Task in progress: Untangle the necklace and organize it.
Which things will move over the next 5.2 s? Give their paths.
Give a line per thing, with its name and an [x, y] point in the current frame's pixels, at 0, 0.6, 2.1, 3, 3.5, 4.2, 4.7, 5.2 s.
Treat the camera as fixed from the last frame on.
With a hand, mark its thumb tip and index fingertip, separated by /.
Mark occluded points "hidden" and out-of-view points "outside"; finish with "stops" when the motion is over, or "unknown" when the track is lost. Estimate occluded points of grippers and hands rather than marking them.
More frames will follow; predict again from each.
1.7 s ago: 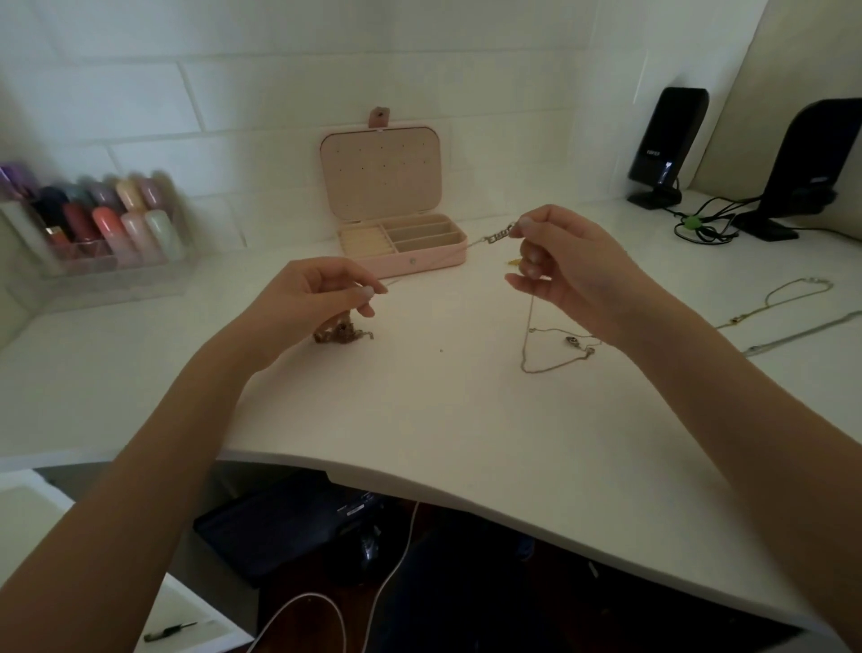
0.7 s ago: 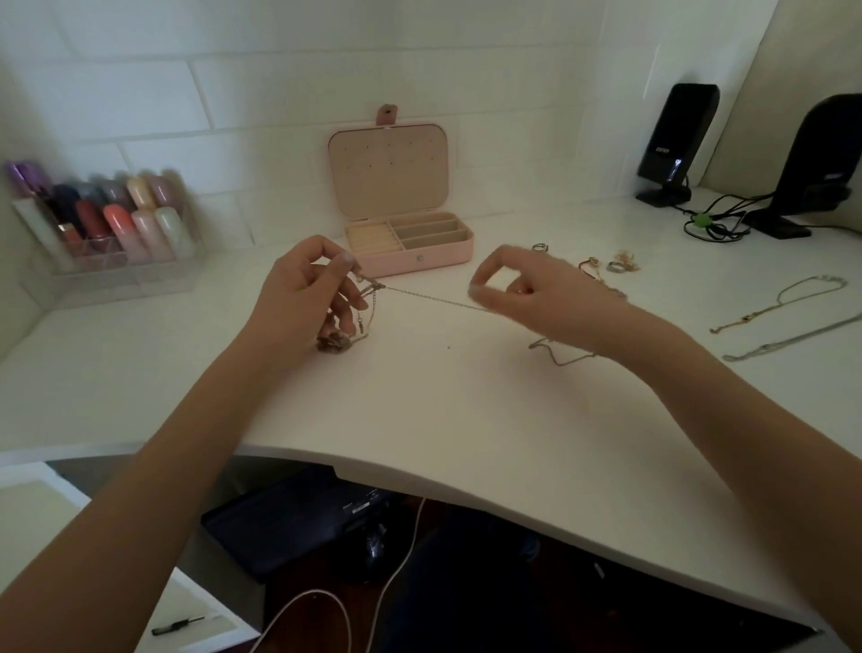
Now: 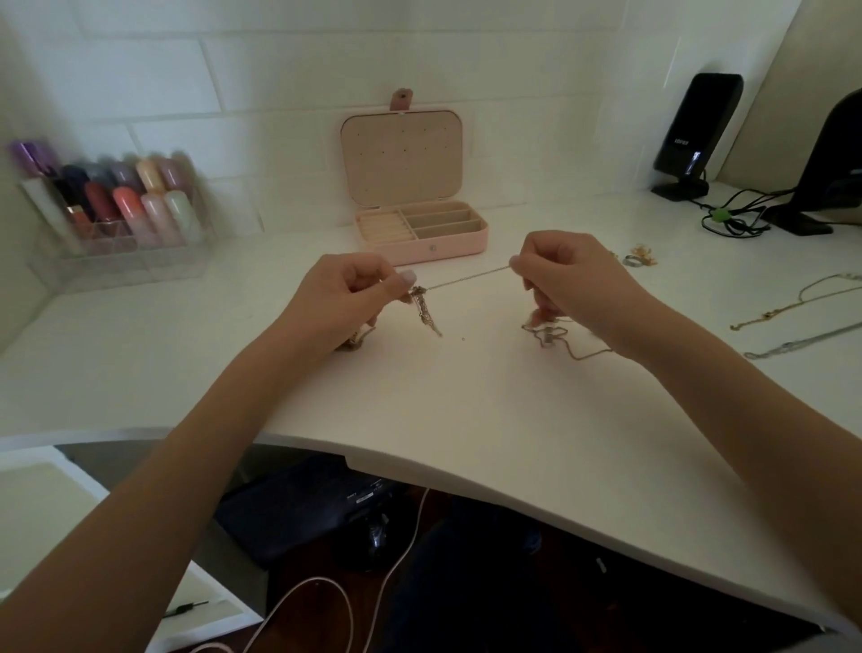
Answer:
gold nameplate necklace: [492, 271] [451, 323] [437, 328] [437, 315] [435, 308] [448, 298] [429, 302] [457, 318]
tangled bunch of chains: [364, 333] [433, 327] [429, 320] [433, 314] [393, 344] [385, 344] [388, 344] [368, 336]
left hand: [412, 270]/[409, 294] [431, 300]/[428, 308] [432, 297]/[429, 303] [420, 307]/[418, 319] [434, 300]/[427, 305] [408, 286]/[406, 294] [409, 278]/[409, 294] [369, 250]/[368, 264]
right hand: [514, 262]/[530, 283] [437, 294]/[436, 287] [441, 298]/[441, 303] [440, 286]/[436, 298] [439, 283]/[445, 295] [461, 268]/[465, 282] [436, 277]/[450, 297] [458, 286]/[468, 303]

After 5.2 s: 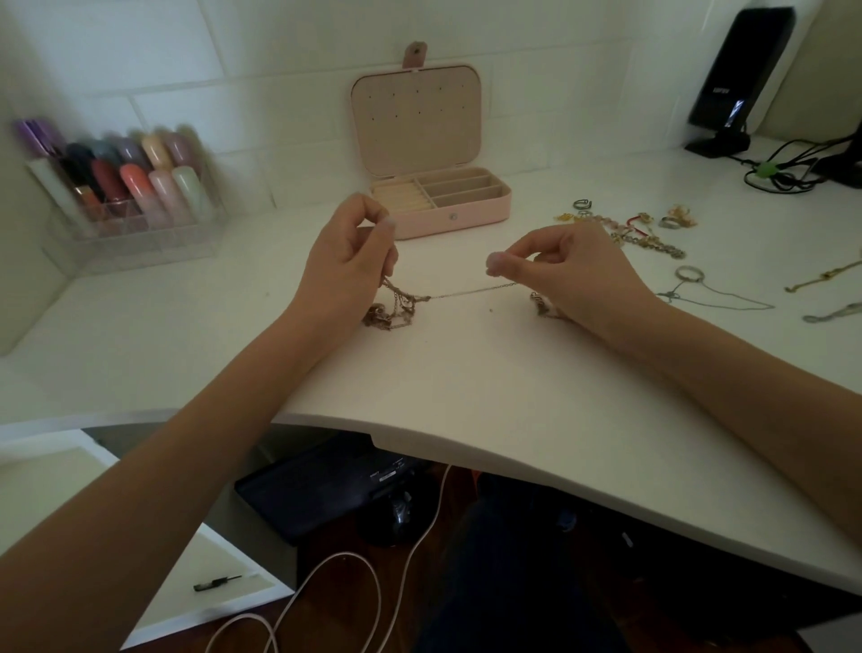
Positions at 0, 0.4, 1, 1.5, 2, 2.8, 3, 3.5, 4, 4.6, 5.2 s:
gold nameplate necklace: [485, 288] [491, 279] [514, 271] [515, 292] [583, 278] [437, 285] [435, 256] [489, 304] [487, 304] [581, 295] [575, 299]
thin silver pendant necklace: [714, 300] [714, 300] [714, 300] [714, 300] [714, 300] [714, 300] [714, 300] [714, 300] [714, 300] [714, 300] [739, 296]
tangled bunch of chains: [391, 310] [357, 312] [406, 278] [410, 286] [405, 288] [415, 247] [416, 254] [393, 287] [360, 314] stops
left hand: [388, 218]/[388, 232] [339, 196]/[341, 210] [395, 252]/[404, 266] [403, 244]/[411, 258] [405, 239]/[413, 251] [412, 243]/[411, 252] [416, 243]/[415, 255] [396, 227]/[395, 240] [421, 258]/[423, 261] [523, 194]/[550, 219] [524, 241]/[527, 257]
right hand: [486, 252]/[497, 271] [546, 258]/[530, 251] [606, 243]/[570, 226] [545, 247]/[528, 245] [415, 277]/[419, 288] [439, 232]/[443, 234] [440, 231]/[440, 237] [441, 244]/[437, 247] [456, 221]/[446, 205] [658, 245]/[653, 234] [731, 183]/[731, 194]

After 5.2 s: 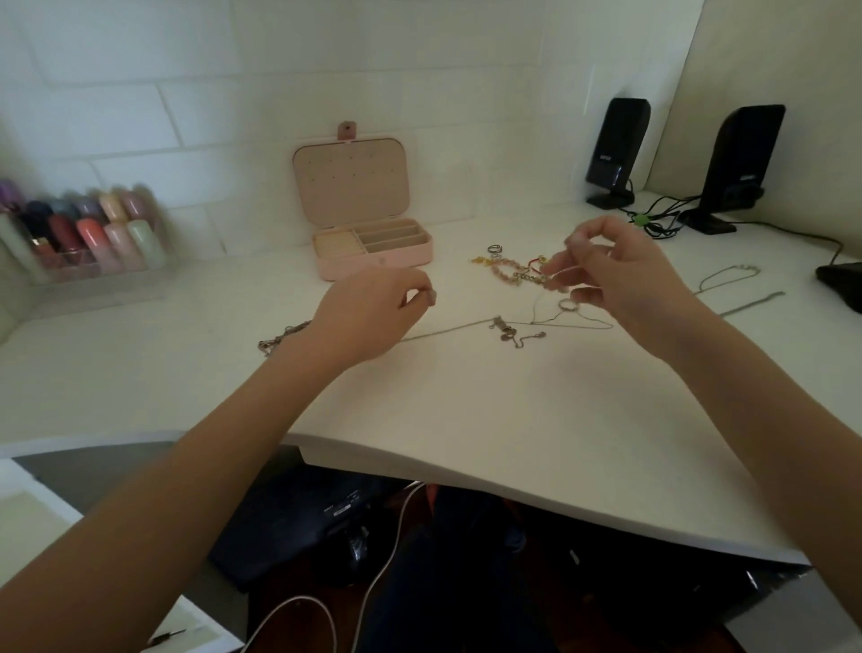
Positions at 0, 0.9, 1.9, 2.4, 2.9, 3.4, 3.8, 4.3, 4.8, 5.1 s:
gold nameplate necklace: [465, 326] [449, 335] [433, 333] [399, 292] [391, 254] [356, 274] [381, 269] [363, 273] [355, 256] [479, 267]
thin silver pendant necklace: [545, 318] [572, 325] [500, 331] [472, 341] [536, 316] [543, 316] [502, 345] stops
left hand: [426, 281]/[433, 293] [417, 261]/[420, 278] [383, 275]/[396, 282] [354, 222]/[371, 230] [334, 224]/[352, 229] [317, 195]/[335, 195] [344, 184]/[363, 181] [338, 196]/[356, 200] [330, 204]/[338, 211] [370, 133]/[368, 133]
right hand: [570, 236]/[570, 244] [577, 225]/[575, 231] [498, 309]/[488, 306] [475, 326]/[481, 329] [528, 287]/[534, 297] [529, 294]/[529, 300] [447, 331]/[438, 322] [399, 322]/[399, 327] [461, 209]/[466, 217] [416, 123]/[420, 137]

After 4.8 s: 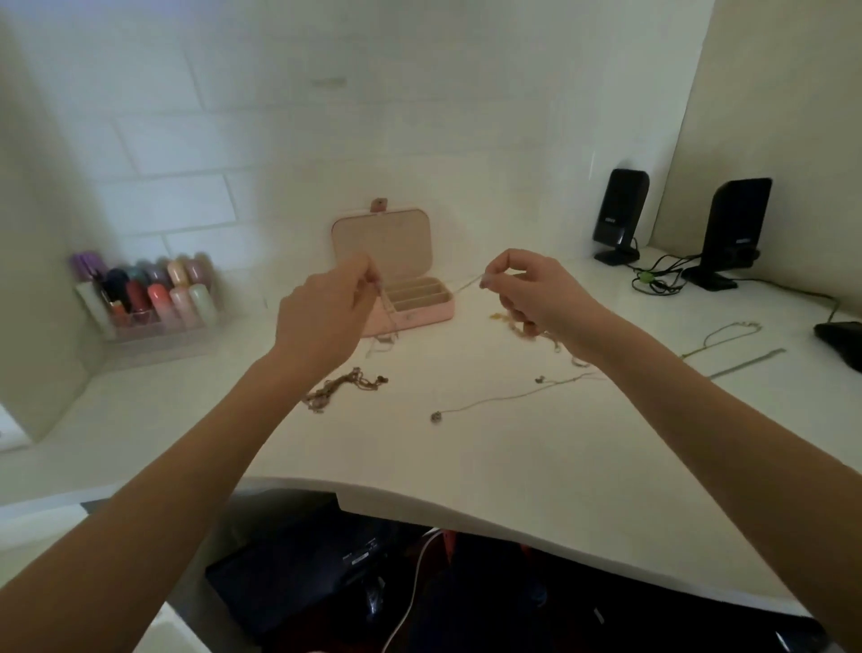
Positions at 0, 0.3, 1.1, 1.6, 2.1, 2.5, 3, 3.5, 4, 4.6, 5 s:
gold nameplate necklace: [393, 323] [501, 337] [499, 308] [544, 266] [573, 256] [612, 295] [736, 364] [735, 393] [740, 391] [744, 390] [757, 391]
black computer mouse: [842, 342] [842, 342] [842, 342] [842, 342] [842, 342] [842, 342] [842, 342] [842, 342] outside outside outside
left hand: [371, 278]/[378, 283] [409, 224]/[407, 225] [480, 166]/[515, 209] [539, 159]/[575, 166] [548, 180]/[588, 179] [515, 255]/[548, 247] [663, 357]/[667, 351] [663, 409]/[674, 409] [670, 409]/[675, 410] [683, 396]/[676, 407] [527, 374]/[526, 367]
right hand: [483, 282]/[488, 288] [447, 218]/[450, 227] [479, 152]/[486, 145] [571, 196]/[561, 232] [574, 275]/[546, 289] [702, 308]/[668, 325] [836, 349]/[842, 354] [833, 354]/[820, 356] [840, 345]/[839, 358] [841, 333]/[827, 328] [578, 380]/[568, 354]

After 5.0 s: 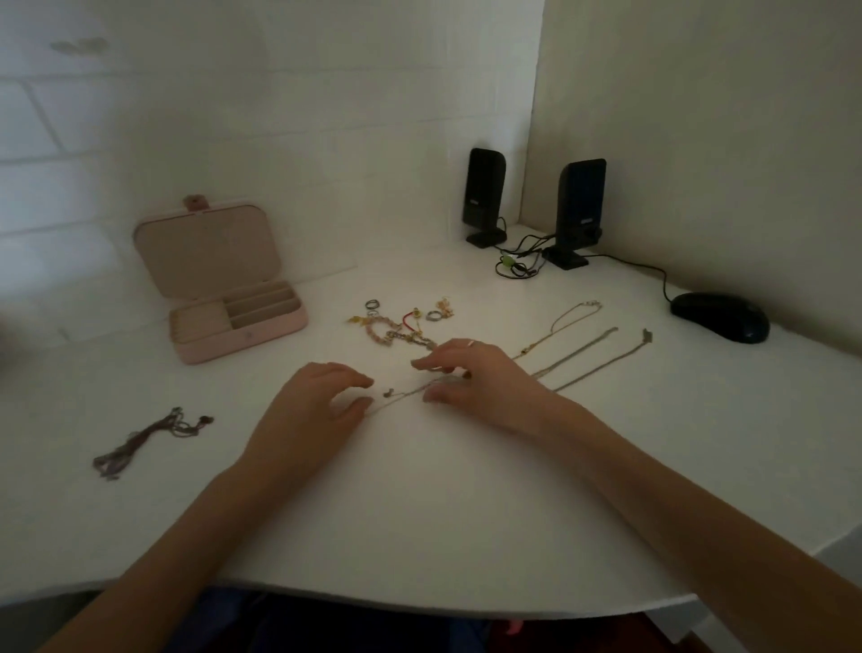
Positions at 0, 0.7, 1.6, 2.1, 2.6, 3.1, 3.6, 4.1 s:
thin silver pendant necklace: [397, 399] [397, 399] [325, 434] [363, 415] [366, 414] [370, 411] [360, 410] [357, 410]
left hand: [368, 394]/[369, 384] [238, 395]/[261, 377] [290, 379]/[309, 392] [344, 345]/[346, 332] [335, 348]/[339, 342] [330, 349]/[335, 344] [337, 353]/[337, 351] [333, 351]/[333, 345]
right hand: [422, 392]/[415, 363] [294, 446]/[288, 417] [346, 311]/[344, 316] [341, 331]/[348, 334] [336, 357]/[339, 339] [358, 342]/[346, 343] [339, 361]/[338, 358] [338, 353]/[341, 353]

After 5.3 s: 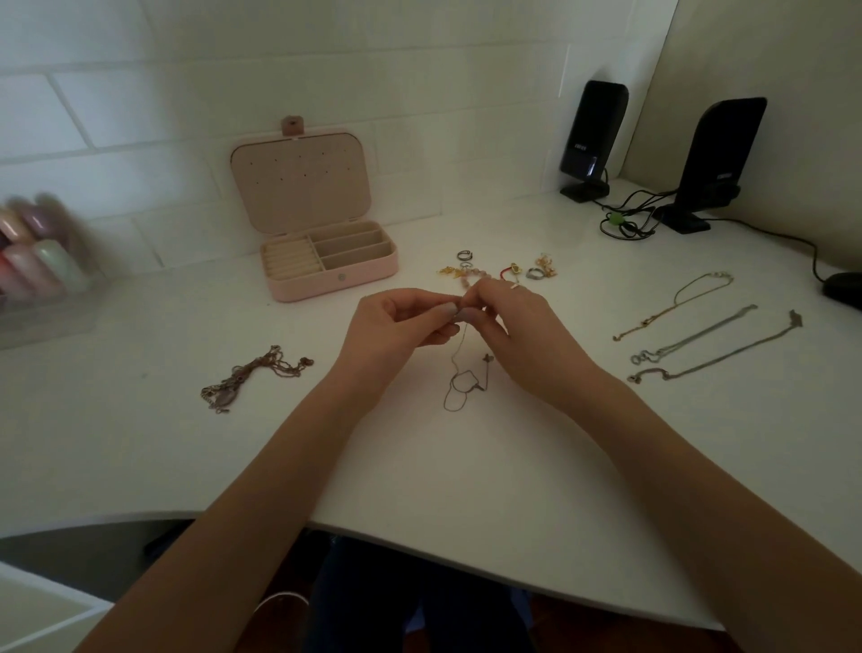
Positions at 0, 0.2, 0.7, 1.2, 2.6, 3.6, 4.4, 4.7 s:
thin silver pendant necklace: [462, 370] [465, 369] [457, 361] [459, 320] [476, 267] [749, 307] [806, 379] [794, 374]
left hand: [452, 310]/[458, 300] [458, 313]/[460, 300] [441, 304]/[446, 309] [388, 276]/[398, 281] [404, 194]/[415, 199] [637, 285]/[652, 292] outside outside/[842, 282]
right hand: [461, 306]/[462, 315] [468, 299]/[463, 314] [486, 276]/[479, 290] [549, 272]/[541, 272] [501, 298]/[470, 308] [806, 291]/[786, 291] outside outside/[845, 294]

